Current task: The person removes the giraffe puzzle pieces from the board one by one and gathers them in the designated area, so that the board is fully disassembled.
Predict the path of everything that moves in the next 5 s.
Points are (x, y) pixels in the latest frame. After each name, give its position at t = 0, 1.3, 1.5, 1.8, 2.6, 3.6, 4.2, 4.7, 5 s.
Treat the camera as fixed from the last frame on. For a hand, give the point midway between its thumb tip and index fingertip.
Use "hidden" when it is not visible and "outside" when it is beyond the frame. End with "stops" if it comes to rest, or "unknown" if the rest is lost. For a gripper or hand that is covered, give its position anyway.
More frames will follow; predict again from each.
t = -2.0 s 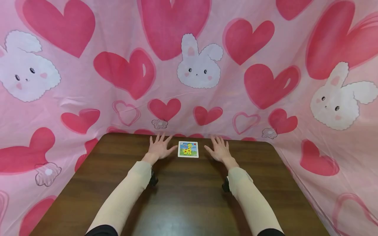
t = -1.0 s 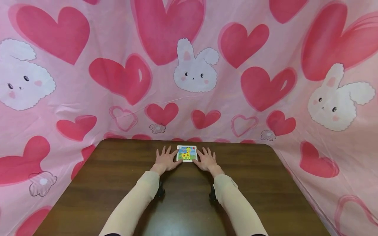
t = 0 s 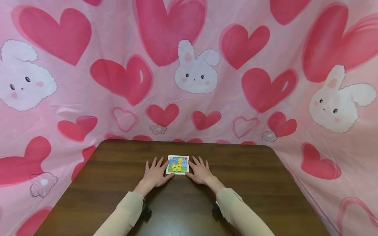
white giraffe puzzle board: (178, 165) (169, 171) stops
blue sky puzzle piece: (172, 159) (165, 165) stops
giraffe head puzzle piece: (179, 160) (172, 165) hidden hidden hidden hidden hidden hidden hidden
right hand: (186, 169) (171, 167) (168, 167) (167, 168) stops

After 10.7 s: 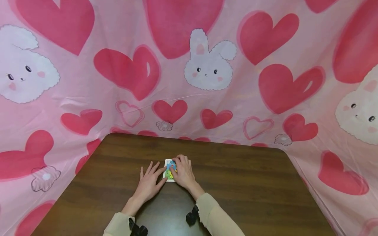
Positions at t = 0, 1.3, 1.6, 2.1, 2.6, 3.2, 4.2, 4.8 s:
blue sky puzzle piece: (170, 164) (169, 163) (171, 163) (177, 158) (194, 155) (202, 157) (204, 158) (203, 159)
right hand: (170, 165) (168, 164) (171, 164) (178, 160) (196, 157) (203, 158) stops

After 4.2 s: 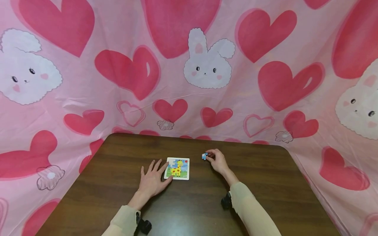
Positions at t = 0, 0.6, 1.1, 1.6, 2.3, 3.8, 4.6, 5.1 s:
giraffe head puzzle piece: (179, 163) (179, 163) (179, 163) (179, 163) (179, 163) (179, 161) (198, 154) (216, 155)
right hand: (206, 157) (206, 158) (192, 161) (178, 164) (174, 165) (178, 164) (199, 156) (218, 156)

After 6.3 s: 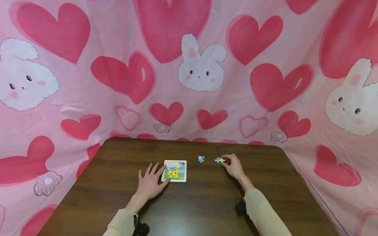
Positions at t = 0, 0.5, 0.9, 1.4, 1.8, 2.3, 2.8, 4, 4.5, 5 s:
blue puzzle piece with red sun: (182, 165) (182, 165) (182, 165) (182, 165) (182, 165) (182, 165) (182, 165) (190, 163) (206, 162) (226, 159)
right hand: (222, 162) (214, 158) (197, 164) (182, 168) (179, 170) (179, 168) (180, 168) (190, 166) (207, 164) (227, 162)

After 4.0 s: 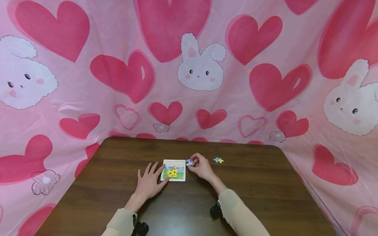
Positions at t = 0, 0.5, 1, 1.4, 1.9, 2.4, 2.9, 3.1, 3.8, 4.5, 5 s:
blue puzzle piece with red sun: (190, 163) (205, 161) (225, 158) (235, 159) (237, 160) stops
right hand: (189, 165) (206, 164) (226, 161) (236, 162) (239, 162) (240, 163) (220, 159) (204, 163) (173, 169) (168, 173) (168, 173)

